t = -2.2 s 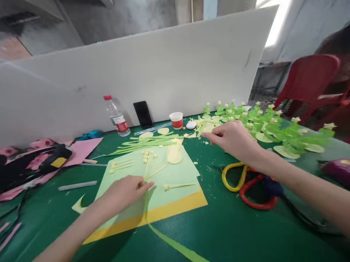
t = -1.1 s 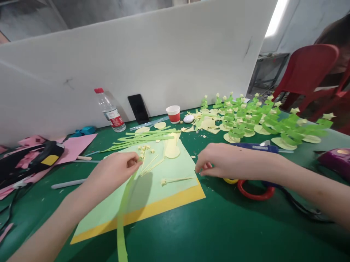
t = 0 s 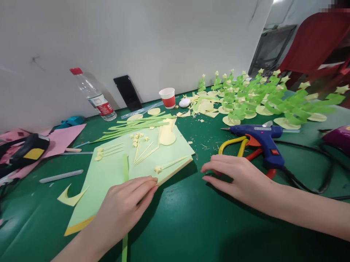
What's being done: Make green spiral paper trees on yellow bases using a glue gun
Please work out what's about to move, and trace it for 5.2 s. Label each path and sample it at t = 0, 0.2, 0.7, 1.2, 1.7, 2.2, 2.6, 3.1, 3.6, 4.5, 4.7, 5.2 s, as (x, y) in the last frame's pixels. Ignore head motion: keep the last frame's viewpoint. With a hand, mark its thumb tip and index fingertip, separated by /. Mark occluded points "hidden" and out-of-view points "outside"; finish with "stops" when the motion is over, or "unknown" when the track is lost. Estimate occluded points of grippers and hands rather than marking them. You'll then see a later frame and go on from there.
long green paper strip: (126, 178) (126, 178) (126, 178) (126, 178) (126, 178) (126, 178) (126, 178) (123, 220) (178, 196) (234, 181) (231, 184) (252, 178)
left hand: (155, 190)/(157, 186) (156, 191)/(157, 190) (158, 192)/(157, 191) (157, 196)/(157, 190) (159, 202)/(157, 189) (140, 183)/(143, 178) (126, 163)/(124, 153) (124, 161)/(126, 155) (168, 130)/(166, 122) (179, 141)/(185, 146) (181, 141)/(185, 149) (190, 153)/(196, 156)
right hand: (206, 175)/(201, 175) (200, 169)/(193, 165) (187, 173)/(203, 181) (190, 175)/(196, 188) (185, 178)/(202, 185) (188, 172)/(207, 181) (195, 169)/(195, 167) (209, 136)/(206, 125) (170, 149)/(172, 158) (190, 149)/(194, 157) (190, 150)/(196, 159) (196, 150)/(206, 159)

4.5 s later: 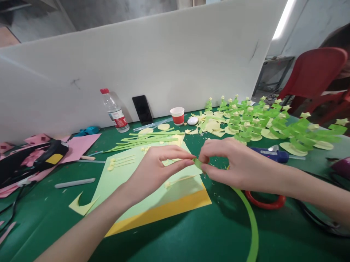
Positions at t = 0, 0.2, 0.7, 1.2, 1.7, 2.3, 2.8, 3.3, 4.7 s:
long green paper strip: (245, 202) (242, 205) (261, 201) (250, 203) (253, 203) (254, 207) (254, 208) (253, 207) (245, 204)
left hand: (195, 161)/(199, 165) (195, 160)/(198, 168) (202, 172)/(208, 175) (203, 174)/(204, 179) (198, 169)/(201, 175) (202, 174)/(205, 177) (202, 180)/(197, 183) (199, 168)/(200, 176) (197, 169)/(204, 175)
right hand: (204, 168)/(207, 176) (203, 169)/(208, 178) (209, 169)/(217, 179) (205, 173)/(210, 181) (204, 175)/(208, 181) (207, 178)/(212, 185) (206, 183)/(212, 193) (206, 179)/(219, 189) (191, 168)/(191, 175)

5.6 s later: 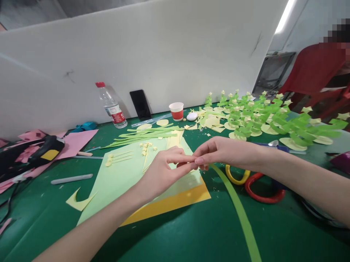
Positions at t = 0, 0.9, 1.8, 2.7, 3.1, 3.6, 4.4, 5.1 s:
long green paper strip: (236, 200) (235, 195) (218, 206) (227, 207) (224, 204) (229, 206) (230, 205) (241, 204)
left hand: (198, 162)/(203, 169) (197, 161)/(203, 159) (201, 168)/(191, 173) (204, 174)/(199, 178) (203, 173)/(190, 178) (202, 178)/(207, 184) (201, 174)/(202, 189) (204, 173)/(209, 178)
right hand: (191, 164)/(193, 171) (191, 160)/(194, 168) (187, 172)/(190, 176) (201, 190)/(196, 184) (188, 174)/(192, 178) (197, 181)/(198, 184) (192, 177)/(193, 180) (200, 175)/(201, 180)

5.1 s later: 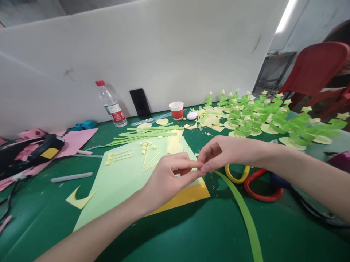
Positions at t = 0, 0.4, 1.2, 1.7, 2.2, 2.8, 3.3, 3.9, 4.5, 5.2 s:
long green paper strip: (240, 202) (230, 203) (234, 200) (239, 177) (232, 204) (223, 187) (221, 193) (225, 184) (226, 188) (218, 168)
left hand: (203, 172)/(208, 177) (202, 171)/(196, 179) (207, 171)/(189, 178) (202, 173)/(207, 180) (203, 175)/(205, 183) (203, 175)/(187, 181) (196, 171)/(197, 178) (199, 171)/(203, 180) (198, 176)/(207, 188) unknown
right hand: (199, 174)/(200, 178) (194, 177)/(193, 179) (191, 176)/(192, 179) (193, 175)/(195, 181) (191, 175)/(198, 183) (184, 177)/(190, 181) (189, 174)/(189, 178) (192, 172)/(191, 177) (191, 181)/(192, 185) (192, 156)/(188, 157)

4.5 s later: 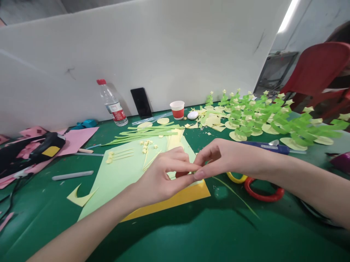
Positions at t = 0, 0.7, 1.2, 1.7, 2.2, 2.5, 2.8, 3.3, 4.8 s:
long green paper strip: (227, 187) (219, 166) (221, 161) (223, 161) (222, 178) (221, 180) (209, 183) (211, 193) (198, 217)
right hand: (192, 180)/(193, 183) (193, 155)/(190, 156) (193, 160)/(188, 161) (191, 156)/(187, 158) (190, 177)/(186, 177) (203, 189)/(189, 179) (188, 184)/(194, 189) (191, 171)/(191, 179) (192, 158)/(182, 161)

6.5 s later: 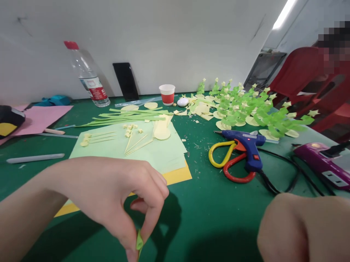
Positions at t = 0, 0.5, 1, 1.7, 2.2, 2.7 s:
long green paper strip: (140, 244) (142, 245) (136, 255) (184, 158) (187, 157) (184, 158)
left hand: outside (142, 261)/(145, 259) (138, 254)/(137, 256) (175, 148)/(164, 151) (178, 147)/(169, 153) (177, 155)/(171, 158)

